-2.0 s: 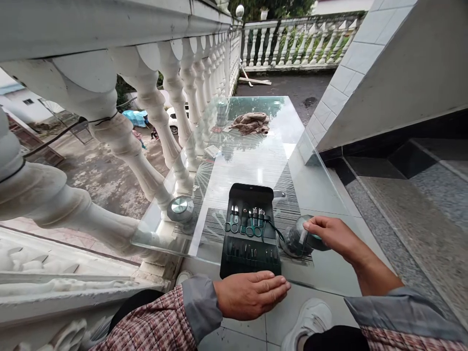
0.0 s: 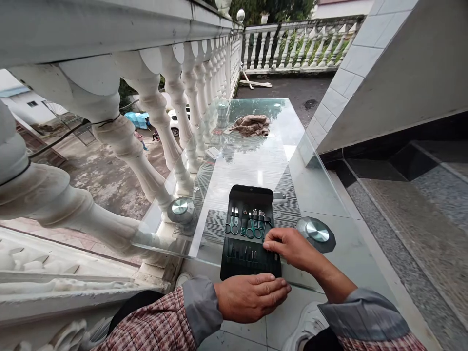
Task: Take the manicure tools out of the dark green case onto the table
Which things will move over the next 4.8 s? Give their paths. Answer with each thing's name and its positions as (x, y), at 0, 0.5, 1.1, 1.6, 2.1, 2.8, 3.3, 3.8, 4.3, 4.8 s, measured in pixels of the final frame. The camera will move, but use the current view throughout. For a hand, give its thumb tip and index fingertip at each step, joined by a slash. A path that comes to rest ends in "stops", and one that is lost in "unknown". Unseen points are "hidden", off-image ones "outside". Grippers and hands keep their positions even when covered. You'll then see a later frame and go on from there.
slim green manicure pick: (266, 250) (279, 244) (294, 238) hidden hidden hidden hidden hidden hidden hidden
slim green manicure pick: hidden hidden hidden (274, 256) (301, 230) hidden hidden hidden hidden hidden
slim green manicure tool: (254, 255) (254, 255) (254, 255) (254, 255) (254, 255) (254, 255) (253, 256) (252, 257) (257, 247) (300, 244)

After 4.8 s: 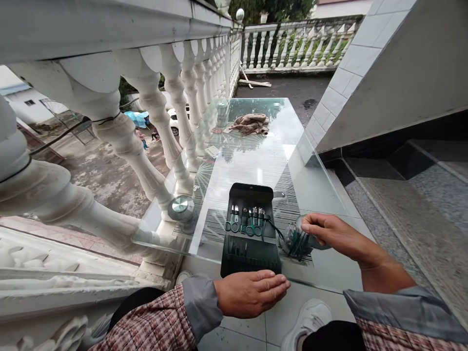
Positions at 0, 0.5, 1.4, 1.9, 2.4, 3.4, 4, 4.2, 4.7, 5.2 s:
thin steel-tipped green tool: (246, 252) (246, 252) (246, 250) (247, 242) (293, 230) hidden hidden hidden hidden hidden
slim green cuticle tool: (238, 252) (238, 252) (238, 252) (238, 252) (238, 252) (245, 248) (292, 233) (291, 239) hidden hidden
slim green cuticle tool: hidden hidden hidden hidden (236, 251) (236, 251) (236, 251) (236, 251) (240, 247) (242, 239)
right hand: (294, 225)/(308, 233) (288, 222)/(291, 229) (242, 242)/(243, 247) (245, 224)/(250, 228) (288, 219)/(296, 225) (243, 240)/(249, 249) (284, 215)/(302, 228) (288, 224)/(297, 236) (240, 238)/(241, 248) (241, 226)/(248, 234)

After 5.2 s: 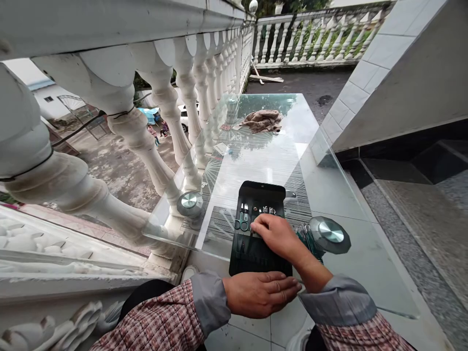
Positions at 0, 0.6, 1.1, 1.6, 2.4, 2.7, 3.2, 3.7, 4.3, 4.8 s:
slim green cuticle tool: (251, 237) (305, 242) hidden hidden hidden hidden hidden hidden hidden hidden
dark green tweezers: hidden (242, 247) (242, 247) (242, 241) (284, 237) (300, 236) hidden hidden hidden hidden
left hand: (281, 305)/(290, 298) (282, 305)/(294, 294) (281, 305)/(293, 297) (280, 306)/(282, 303) (282, 305)/(294, 296) (282, 305)/(294, 295) (283, 305)/(294, 294) (283, 305)/(295, 294) (283, 305)/(294, 295) (281, 303)/(291, 298)
right hand: (251, 224)/(258, 233) (302, 226)/(313, 237) (264, 225)/(261, 229) (239, 240)/(234, 234) unknown

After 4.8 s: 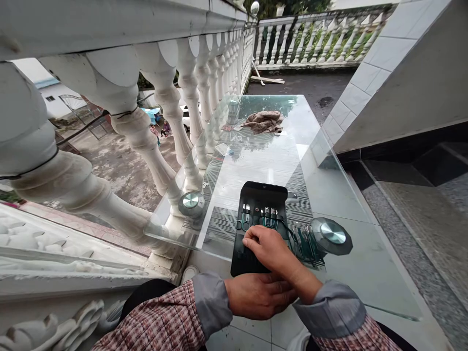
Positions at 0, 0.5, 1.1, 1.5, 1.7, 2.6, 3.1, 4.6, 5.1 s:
dark green tweezers: (244, 249) (271, 243) (303, 235) hidden hidden hidden hidden hidden hidden
green cuticle nippers: (280, 222) (280, 222) (280, 222) (281, 224) (281, 224) (281, 223) (281, 223) (280, 234) hidden
left hand: (282, 303)/(293, 298) (284, 306)/(296, 295) (284, 306)/(296, 294) (283, 305)/(295, 295) (283, 305)/(295, 294) (282, 302)/(293, 291) (281, 302)/(294, 293) (278, 284)/(289, 269) (283, 291)/(290, 267)

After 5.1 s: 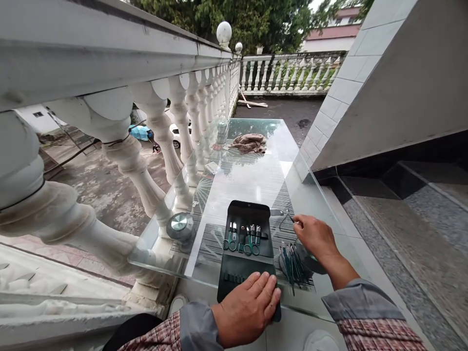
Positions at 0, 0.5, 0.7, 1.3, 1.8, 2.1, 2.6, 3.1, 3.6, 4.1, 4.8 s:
bunch of green nail clippers: (255, 234) (255, 234) (255, 234) (255, 234) (256, 230) (256, 226) (278, 219) (276, 218) stops
left hand: (274, 320)/(280, 292) (275, 300)/(277, 280) (277, 300)/(277, 273) (281, 304)/(276, 273) (281, 306)/(276, 275) stops

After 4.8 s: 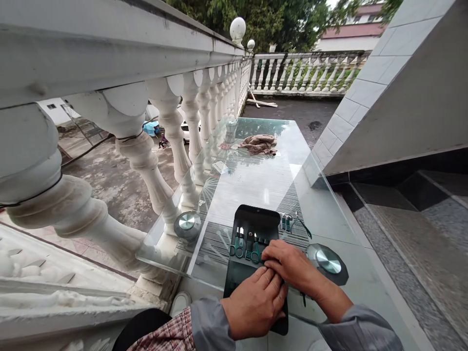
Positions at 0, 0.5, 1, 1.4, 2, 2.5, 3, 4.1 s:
small green scissors: (258, 253) (259, 254) (260, 258) (281, 264) (309, 223) (301, 217) (294, 217) (297, 217)
right hand: (270, 260)/(264, 266) (271, 262)/(265, 267) (270, 268)/(269, 274) (282, 256)/(290, 269) (316, 217)/(323, 222) (305, 220)/(299, 220) (295, 221)/(293, 221) (307, 223)/(299, 218)

